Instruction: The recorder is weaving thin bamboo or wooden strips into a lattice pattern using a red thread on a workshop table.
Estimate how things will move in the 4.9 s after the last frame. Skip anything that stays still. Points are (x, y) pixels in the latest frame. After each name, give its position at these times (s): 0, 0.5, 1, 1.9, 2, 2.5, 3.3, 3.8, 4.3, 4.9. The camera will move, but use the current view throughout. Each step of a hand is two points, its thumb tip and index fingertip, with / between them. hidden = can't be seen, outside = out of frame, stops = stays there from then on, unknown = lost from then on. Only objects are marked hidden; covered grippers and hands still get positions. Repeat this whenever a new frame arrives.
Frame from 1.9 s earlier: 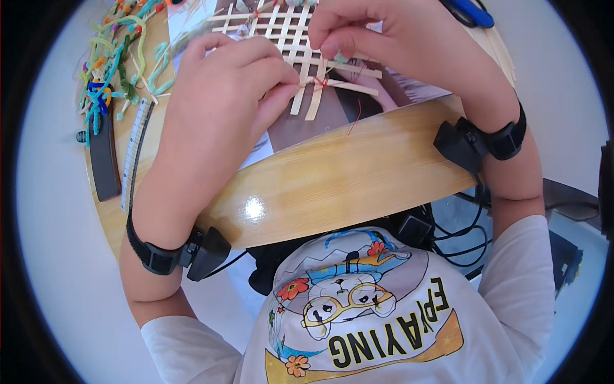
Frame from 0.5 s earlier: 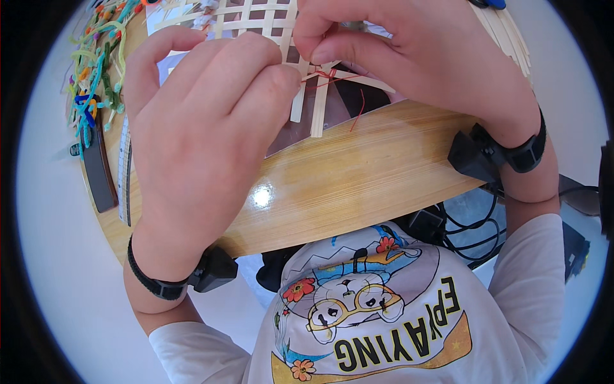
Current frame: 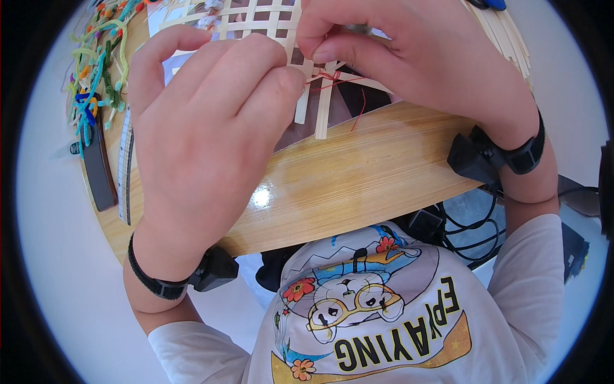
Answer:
woven bamboo lattice: (269, 19) (267, 20) (268, 19) outside outside outside outside outside outside outside
red thread: (323, 75) (324, 75) (324, 77) outside outside (287, 12) outside outside (297, 8) (275, 14)
left hand: (275, 93)/(289, 80) (273, 95)/(285, 80) (273, 97)/(284, 82) (198, 44)/(204, 33) (252, 47)/(249, 31) (263, 26)/(272, 19) (153, 27)/(155, 34) (179, 38)/(176, 16) (270, 28)/(273, 15) (204, 20)/(235, 26)
right hand: (322, 56)/(325, 56) (330, 48)/(328, 43) (321, 60)/(322, 55) outside outside (303, 5)/(295, 9) outside outside outside (289, 33)/outside

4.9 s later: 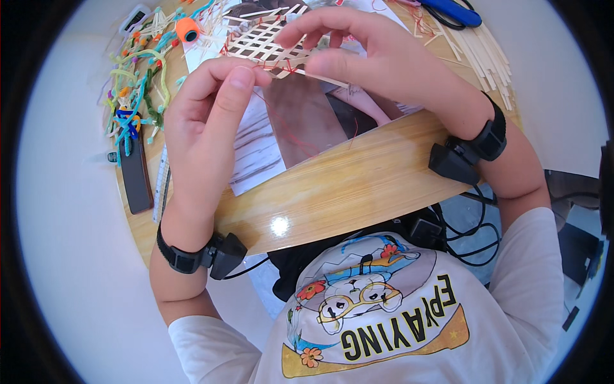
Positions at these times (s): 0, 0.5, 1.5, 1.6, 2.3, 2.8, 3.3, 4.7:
woven bamboo lattice: (269, 43) (270, 33) (271, 42) (275, 50) (263, 61) (268, 62) (281, 59) (289, 56)
red thread: (286, 70) (275, 113) (307, 101) (326, 102) (341, 133) (333, 123) (342, 123) (295, 33)
left hand: (240, 74)/(260, 77) (221, 82)/(241, 86) (312, 141)/(310, 139) (329, 152)/(324, 147) (339, 168)/(341, 162) (333, 161)/(333, 155) (343, 168)/(339, 164) (246, 39)/(243, 29)
right hand: (296, 82)/(284, 44) (311, 43)/(301, 28) (318, 57)/(302, 44) (322, 65)/(302, 53) (334, 99)/(305, 70) (337, 84)/(301, 69) (334, 80)/(320, 70) (331, 38)/(323, 44)

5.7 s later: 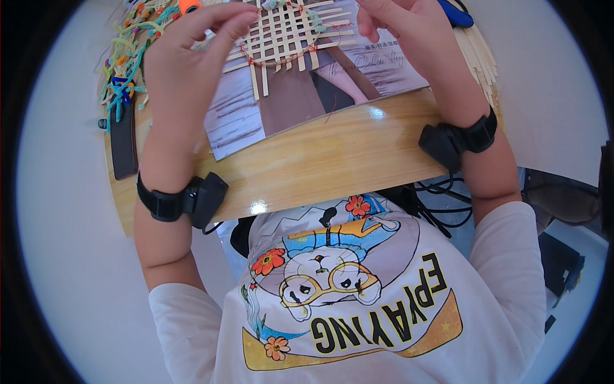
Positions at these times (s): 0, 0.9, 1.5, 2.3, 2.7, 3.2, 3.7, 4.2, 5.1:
woven bamboo lattice: (281, 34) (281, 34) (287, 20) (288, 25) (294, 26) (283, 7) (287, 8) (291, 12) (288, 3)
red thread: (307, 10) (311, 44) (313, 48) (311, 52) (316, 58) (320, 42) (322, 45) (326, 51) (381, 31)
left hand: (239, 22)/(238, 12) (283, 41)/(281, 29) (294, 57)/(288, 52) (296, 58)/(288, 53) (293, 64)/(292, 58) (284, 57)/(296, 45) (290, 61)/(299, 50) (292, 66)/(304, 54) (284, 62)/(289, 49)
right hand: outside (337, 9)/(331, 8) unknown

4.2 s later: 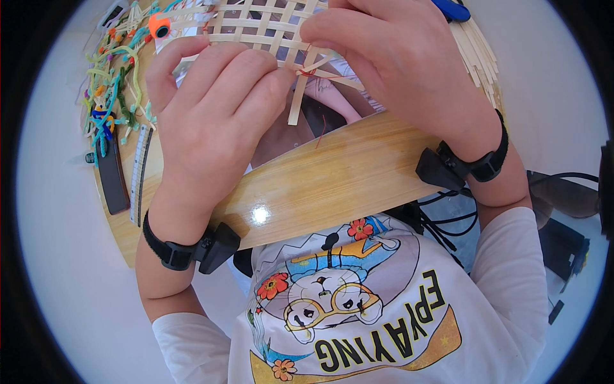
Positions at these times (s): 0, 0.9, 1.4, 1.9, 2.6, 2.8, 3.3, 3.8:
woven bamboo lattice: (265, 25) (260, 13) (284, 29) (271, 14) (277, 29) (285, 33) (265, 19) (253, 22)
red thread: (309, 69) (375, 46) (437, 102) (436, 24) (427, 54) (415, 22) (390, 12) (384, 21)
left hand: (272, 88)/(284, 75) (262, 85)/(266, 71) (278, 120)/(293, 107) (272, 96)/(274, 85) (274, 87)/(276, 80) (280, 92)/(283, 87) (269, 78)/(269, 74) (262, 69)/(256, 68)
right hand: (329, 52)/(329, 38) (424, 296)/(409, 279) (468, 364)/(455, 356) outside (511, 227)/(509, 224) (564, 140)/(557, 126) (458, 22)/(451, 21) (465, 57)/(461, 55)

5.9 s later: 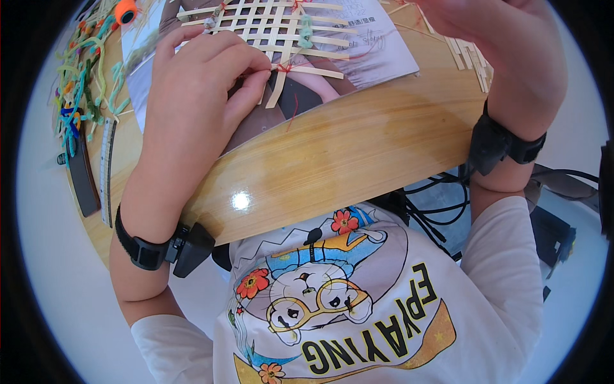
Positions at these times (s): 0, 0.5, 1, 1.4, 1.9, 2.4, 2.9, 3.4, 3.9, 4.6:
woven bamboo lattice: (264, 24) (264, 24) (252, 24) stops
left hand: (255, 71)/(254, 68) (257, 72)/(257, 66) (258, 73)/(257, 66) (259, 73)/(258, 65) (259, 72)/(259, 65) (260, 69)/(259, 66) (260, 70)/(258, 65) (261, 71)/(259, 66) (270, 71)/(264, 64) (268, 70)/(267, 62)

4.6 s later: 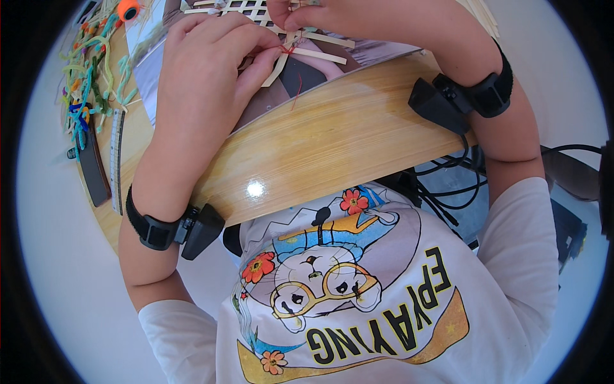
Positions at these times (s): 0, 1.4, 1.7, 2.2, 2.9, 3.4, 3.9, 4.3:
woven bamboo lattice: (251, 10) (255, 6) (246, 6) (267, 13) (268, 9) (264, 14) stops
red thread: (292, 45) (288, 45) (309, 104) (308, 112) (304, 2) (291, 44) stops
left hand: (271, 51)/(270, 44) (269, 53)/(267, 46) (271, 59)/(268, 48) (271, 65)/(270, 56) (270, 55)/(268, 49) (266, 53)/(264, 44) stops
right hand: (294, 23)/(292, 25) (291, 14)/(290, 17) (371, 67)/(361, 67) (457, 149)/(445, 140) unknown

